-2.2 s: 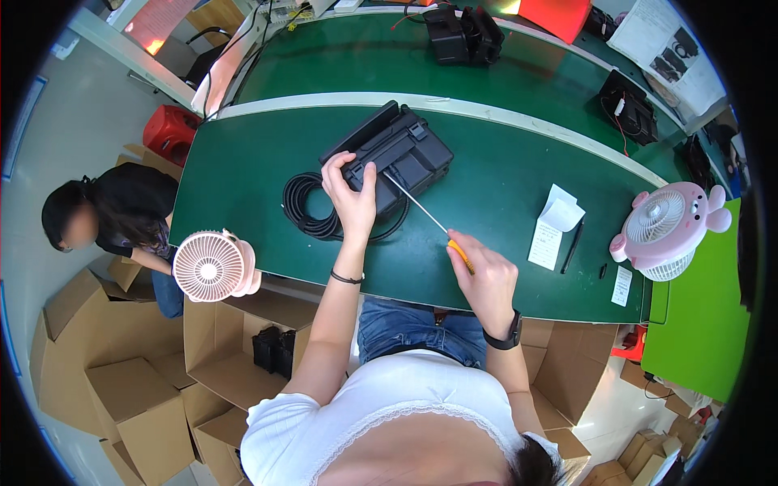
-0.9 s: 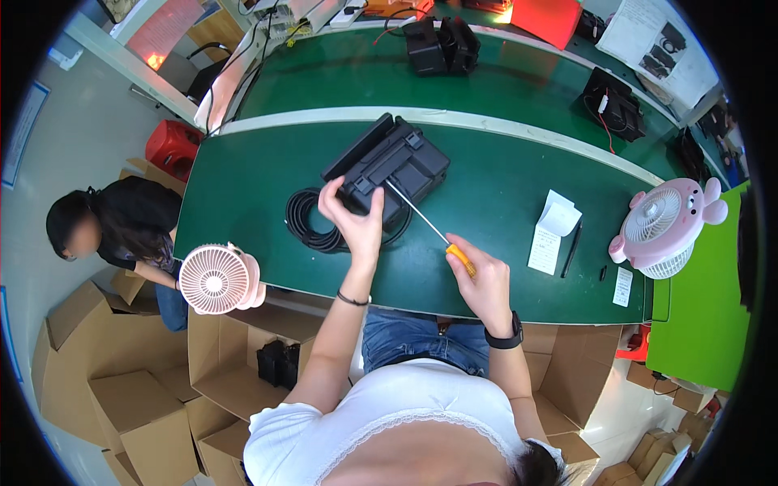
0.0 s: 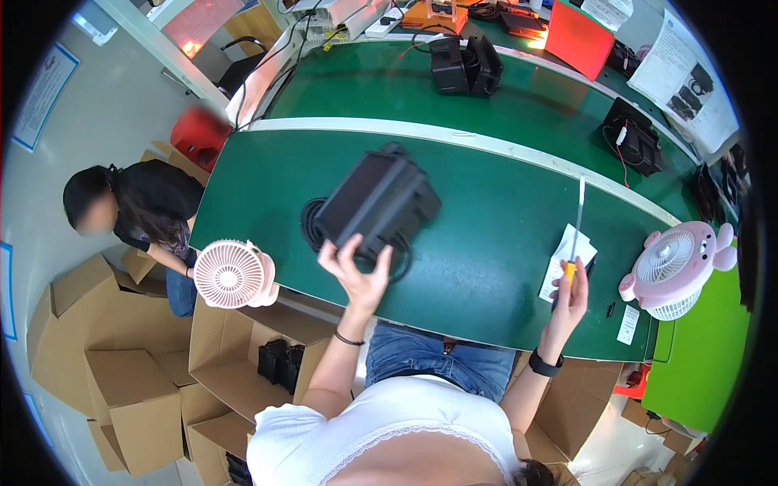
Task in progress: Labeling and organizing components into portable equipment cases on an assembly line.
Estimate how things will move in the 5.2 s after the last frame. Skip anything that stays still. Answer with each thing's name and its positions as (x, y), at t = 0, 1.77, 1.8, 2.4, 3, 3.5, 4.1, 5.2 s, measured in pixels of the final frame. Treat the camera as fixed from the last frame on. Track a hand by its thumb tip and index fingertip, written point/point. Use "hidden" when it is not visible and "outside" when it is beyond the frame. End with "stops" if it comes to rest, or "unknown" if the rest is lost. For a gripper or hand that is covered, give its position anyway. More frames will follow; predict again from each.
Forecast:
black equipment case: (378, 204) (182, 290) stops
black equipment case: (464, 66) (506, 146) (512, 156) (493, 276) (475, 257) (474, 262) (480, 266) (483, 263)
yellow-handled screwdriver: (571, 258) (591, 275) (593, 276) (587, 285) stops
coiled black cable: hidden hidden hidden (470, 263) (461, 275) (461, 288) (374, 213) (374, 213)
left hand: (386, 249)/(354, 235) (485, 130)/(486, 127) (493, 148)/(494, 145) (460, 244)/(459, 235) (426, 325)/(423, 319) (435, 290)/(455, 268) (391, 298)/(408, 295) (408, 313)/(416, 318)
right hand: (566, 275)/(577, 258) (576, 300)/(576, 295) (567, 296)/(572, 288) (501, 323)/(542, 274) (524, 244)/(528, 227) (525, 253)/(539, 227) (534, 259)/(547, 235) (535, 257)/(547, 234)

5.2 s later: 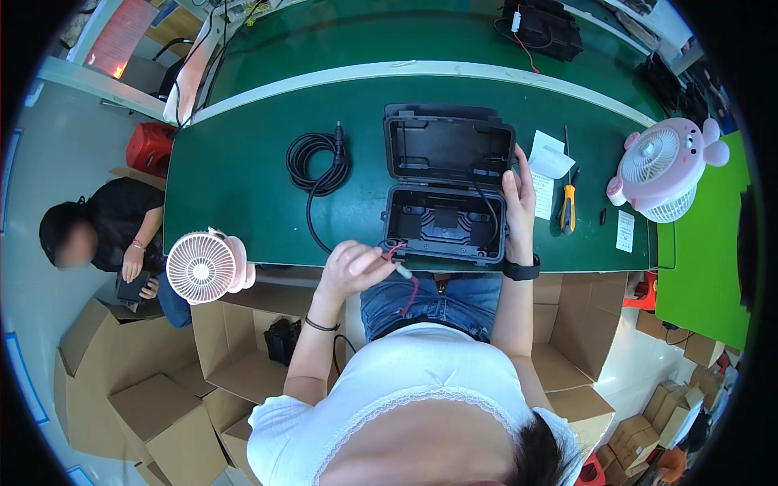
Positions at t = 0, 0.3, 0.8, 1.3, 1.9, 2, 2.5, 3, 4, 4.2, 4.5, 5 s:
black equipment case: (447, 186) (446, 186) (443, 188) (439, 185) (439, 189) (440, 189) (437, 195) (439, 195) (430, 187) stops
left hand: (383, 258)/(392, 261) (388, 263)/(386, 260) (450, 253)/(447, 215) (466, 284)/(490, 254) (471, 273)/(471, 251) (464, 261)/(466, 248) (442, 251)/(459, 230) (456, 261)/(460, 226) (398, 232)/(396, 234) (394, 229)/(393, 231) (393, 224)/(368, 220) (391, 219)/(375, 208)
right hand: (504, 170)/(513, 145) (503, 170)/(513, 146) (501, 177)/(515, 144) (495, 179)/(510, 143) (495, 189)/(510, 153) (494, 189)/(510, 154) (494, 203)/(512, 162) (502, 195)/(497, 164) (486, 178)/(485, 157) (481, 181)/(481, 155) stops

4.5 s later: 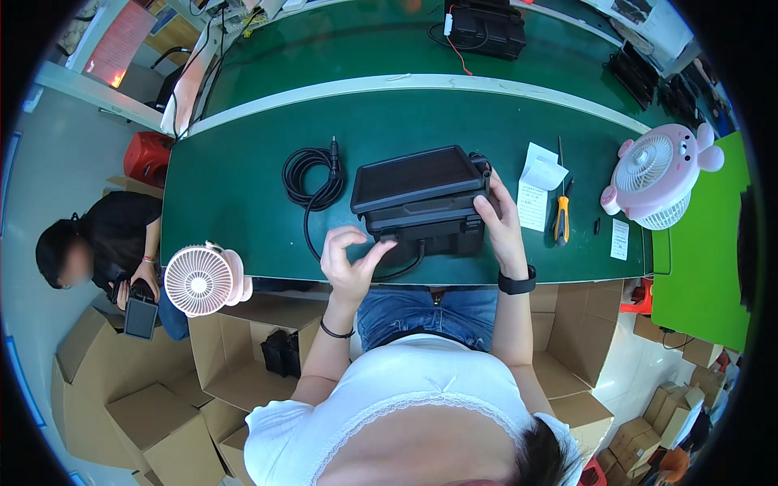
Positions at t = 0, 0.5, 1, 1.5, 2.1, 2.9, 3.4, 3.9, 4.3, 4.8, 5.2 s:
black equipment case: (422, 202) (422, 199) (421, 201) (421, 199) (421, 198) (418, 193) (417, 194) (429, 171) (429, 169) (402, 157) (398, 159)
yellow-handled screwdriver: (563, 203) (563, 203) (563, 203) (563, 203) (563, 203) (563, 203) (563, 203) (563, 203) (563, 203) (577, 207) (489, 221)
left hand: (388, 238)/(363, 235) (386, 234)/(369, 223) (385, 245)/(372, 222) (389, 239)/(360, 219) (386, 232)/(347, 188) (382, 214)/(350, 179) (382, 214)/(349, 180) (422, 208)/(422, 166) (444, 183)/(455, 149) (407, 152)/(395, 129) (370, 172)/(340, 140)
right hand: (475, 197)/(474, 172) (475, 194)/(472, 171) (475, 195)/(472, 172) (474, 195)/(476, 170) (490, 221)/(479, 220) (464, 201)/(475, 191) (460, 204)/(482, 172) (524, 203)/(530, 184) (563, 219)/(577, 208) (573, 219)/(582, 207) (495, 232)/(499, 214)

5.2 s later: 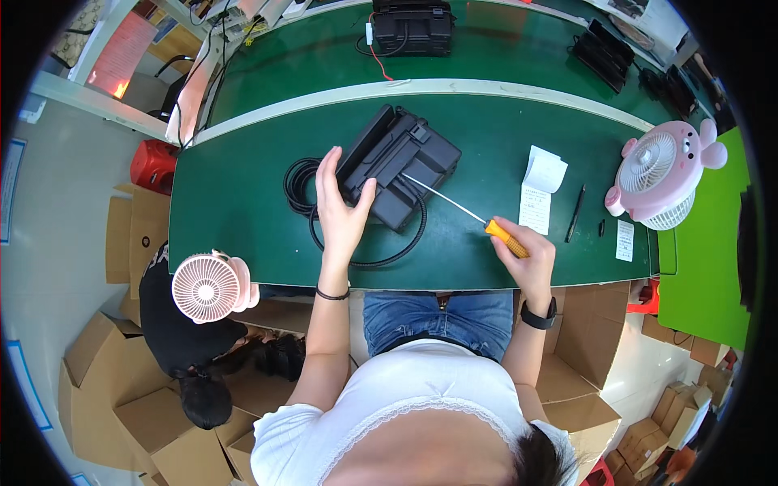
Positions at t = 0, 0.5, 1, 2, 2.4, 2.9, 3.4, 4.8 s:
black equipment case: (399, 166) (399, 166) (398, 166) (395, 166) (394, 165) (394, 164) (389, 189) (248, 155)
yellow-handled screwdriver: (490, 227) (486, 227) (483, 232) (484, 241) (474, 241) (472, 241) (520, 253) (497, 199)
left hand: (372, 180)/(341, 149) (369, 182)/(343, 158) (368, 182)/(343, 158) (367, 182)/(343, 159) (366, 182)/(342, 159) (381, 188)/(344, 159) (387, 233)/(365, 218) (266, 178)/(212, 185)
right hand: (498, 238)/(501, 219) (491, 239)/(496, 222) (489, 242)/(492, 230) (491, 254)/(494, 232) (481, 254)/(484, 233) (479, 253)/(479, 233) (524, 266)/(526, 245) (476, 202)/(480, 198)

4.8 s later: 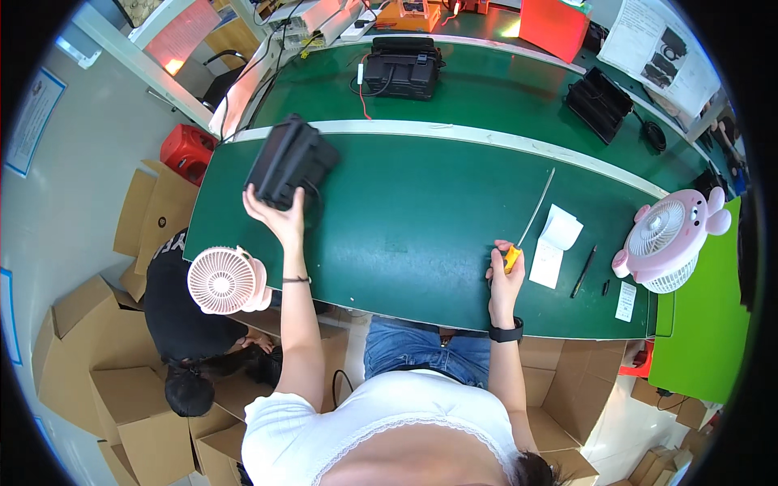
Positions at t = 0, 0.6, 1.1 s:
black equipment case: (291, 164) (275, 157) (275, 157)
black equipment case: (401, 68) (401, 68) (416, 82)
left hand: (303, 190)/(250, 184) (385, 120)/(367, 90) (420, 116)/(411, 123)

